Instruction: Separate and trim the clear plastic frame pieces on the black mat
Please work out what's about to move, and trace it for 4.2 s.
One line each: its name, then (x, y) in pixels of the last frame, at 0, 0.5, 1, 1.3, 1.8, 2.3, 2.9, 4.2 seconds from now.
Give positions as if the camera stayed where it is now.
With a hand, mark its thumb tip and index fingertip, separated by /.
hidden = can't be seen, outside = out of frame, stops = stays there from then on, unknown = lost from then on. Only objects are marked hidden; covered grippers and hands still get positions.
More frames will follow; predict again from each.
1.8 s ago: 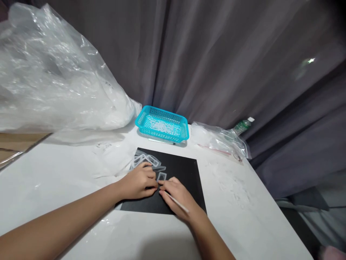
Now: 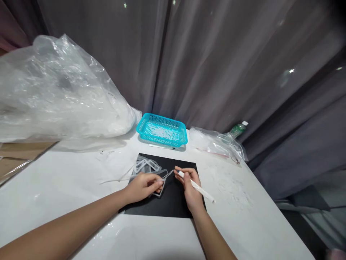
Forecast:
white craft knife: (196, 186) (169, 203) (172, 204) (171, 203) (175, 200) (208, 176) (190, 185) (185, 195)
clear rectangular plastic frame: (159, 187) (161, 189) (160, 187) (160, 187) (163, 184) (152, 181) (156, 181) (158, 176)
left hand: (161, 183)/(162, 189) (161, 185)/(160, 190) (159, 187)/(159, 189) (158, 188)/(159, 189) (161, 185)/(159, 189) (156, 169)/(152, 173) (161, 181)/(158, 171) (160, 182)/(164, 181)
right hand: (186, 174)/(181, 173) (159, 193)/(166, 196) (161, 190)/(169, 195) (162, 189)/(169, 194) (168, 183)/(175, 191) (209, 168)/(209, 172) (175, 181)/(173, 181) (169, 184)/(167, 187)

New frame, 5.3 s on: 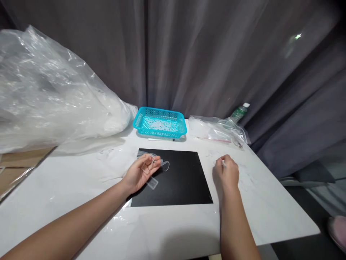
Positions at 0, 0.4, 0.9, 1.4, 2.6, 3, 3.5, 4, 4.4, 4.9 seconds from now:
white craft knife: (223, 164) (200, 169) (197, 172) (197, 173) (191, 196) (189, 196) (187, 198) (187, 202) (196, 192) (195, 183)
clear rectangular plastic frame: (150, 166) (159, 174) (157, 173) (157, 173) (160, 187) (160, 192) (159, 192) (160, 188) (162, 186) (162, 184)
left hand: (151, 157)/(152, 159) (151, 159)/(166, 160) (143, 157)/(165, 157) (143, 155)/(164, 157) (166, 191)/(172, 169) (165, 195)/(173, 177) (163, 205)/(167, 173) (159, 172)/(173, 184) (167, 184)/(164, 183) (166, 182)/(158, 182)
right hand: (220, 159)/(219, 160) (194, 161)/(192, 161) (189, 163)/(188, 163) (187, 163)/(186, 162) (170, 190)/(183, 191) (169, 191)/(181, 190) (167, 195)/(178, 195) (171, 188)/(175, 200) (182, 182)/(183, 177) (178, 178)/(177, 174)

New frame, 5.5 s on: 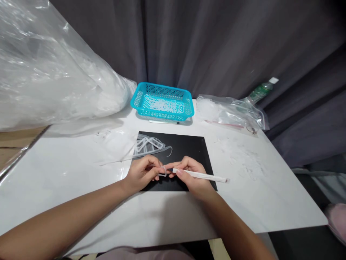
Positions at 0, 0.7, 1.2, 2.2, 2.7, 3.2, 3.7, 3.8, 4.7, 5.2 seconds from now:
white craft knife: (198, 175) (199, 178) (199, 180) (192, 197) (188, 188) (190, 180) (190, 186) (193, 187) (196, 162) (200, 169)
clear rectangular plastic frame: (162, 172) (162, 172) (161, 170) (164, 171) (160, 160) (153, 157) (146, 164) (153, 174) (180, 149) (180, 150)
left hand: (163, 169)/(157, 170) (164, 168)/(157, 170) (163, 166)/(156, 169) (163, 169)/(160, 173) (162, 158)/(157, 155) (145, 141)/(159, 146) (147, 143)/(176, 161) (156, 150)/(177, 179) (155, 167)/(159, 166) (161, 164)/(156, 160)
right hand: (175, 169)/(180, 173) (174, 170)/(178, 174) (175, 166)/(177, 171) (172, 176)/(168, 177) (173, 168)/(170, 166) (177, 162)/(176, 161) (182, 161)/(179, 160) (177, 165)/(181, 165) (190, 147)/(197, 150) (179, 161)/(177, 160)

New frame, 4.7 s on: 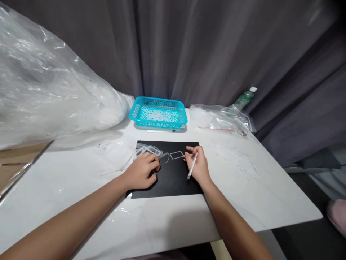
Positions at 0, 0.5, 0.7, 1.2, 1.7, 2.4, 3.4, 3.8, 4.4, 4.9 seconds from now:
white craft knife: (192, 165) (195, 171) (189, 173) (190, 175) (191, 179) (203, 163) (189, 174) (185, 177) (184, 180) (184, 181)
clear rectangular plastic frame: hidden (156, 168) (157, 171) (157, 173) (159, 164) (164, 162) (166, 176) stops
left hand: (154, 173)/(158, 172) (160, 170)/(155, 167) (162, 174)/(156, 170) (163, 177)/(156, 172) (163, 172)/(160, 171) (158, 164)/(157, 170) (160, 167)/(165, 158) (160, 184)/(170, 161) stops
right hand: (186, 152)/(192, 154) (176, 165)/(174, 164) (170, 171)/(170, 171) (169, 174)/(172, 177) (171, 169)/(171, 171) (199, 152)/(196, 151) (172, 175)/(172, 176) (168, 183)/(168, 183) (169, 183)/(168, 186) (171, 184)/(170, 187)

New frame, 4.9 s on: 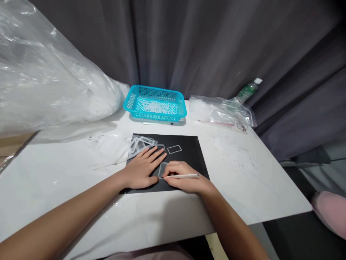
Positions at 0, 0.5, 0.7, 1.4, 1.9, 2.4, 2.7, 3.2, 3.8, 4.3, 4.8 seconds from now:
white craft knife: (181, 176) (181, 190) (180, 180) (181, 185) (203, 156) (198, 155) (193, 160) (186, 161) (214, 153) (182, 166) (196, 176)
clear rectangular plastic frame: (163, 170) (161, 167) (162, 167) (160, 155) (154, 154) (147, 161) (154, 167) (154, 170) (153, 171) (128, 169) (135, 171)
left hand: (157, 177)/(166, 155) (156, 175)/(165, 152) (158, 174)/(165, 150) (158, 163)/(160, 166) (150, 156)/(147, 164) (152, 152)/(151, 157) (152, 152)/(163, 153) (140, 144)/(170, 156) (138, 143)/(170, 158) (131, 143)/(151, 149) (141, 144)/(165, 151)
right hand: (167, 179)/(167, 182) (165, 176)/(163, 181) (167, 176)/(163, 179) (165, 170)/(160, 169) (203, 143)/(199, 140) (192, 145)/(189, 144) (183, 148)/(181, 145) (181, 149)/(181, 150) (217, 141)/(220, 144) (179, 153)/(179, 156) (181, 153)/(190, 160)

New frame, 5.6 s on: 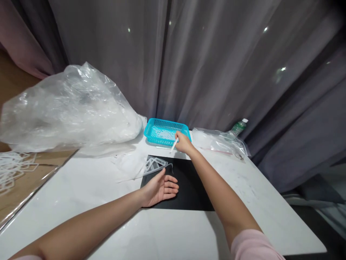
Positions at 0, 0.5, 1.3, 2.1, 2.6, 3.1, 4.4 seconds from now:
white craft knife: (175, 144) (181, 174) (200, 184) (192, 211) (195, 198) (197, 194) (210, 188)
sheet of joined clear plastic frames: (156, 165) (161, 168) (170, 187) (167, 185) (167, 192) (170, 191) (165, 188)
left hand: (166, 168)/(176, 184) (163, 183)/(162, 181) (151, 194)/(160, 174) (154, 194)/(157, 190) (174, 209)/(177, 194) (176, 199)/(168, 202) (179, 191)/(169, 202)
right hand: (176, 143)/(177, 139) (172, 165)/(178, 166) (195, 173)/(200, 176) (179, 202)/(186, 199) (186, 187)/(193, 187) (189, 184)/(196, 186) (197, 174)/(193, 179)

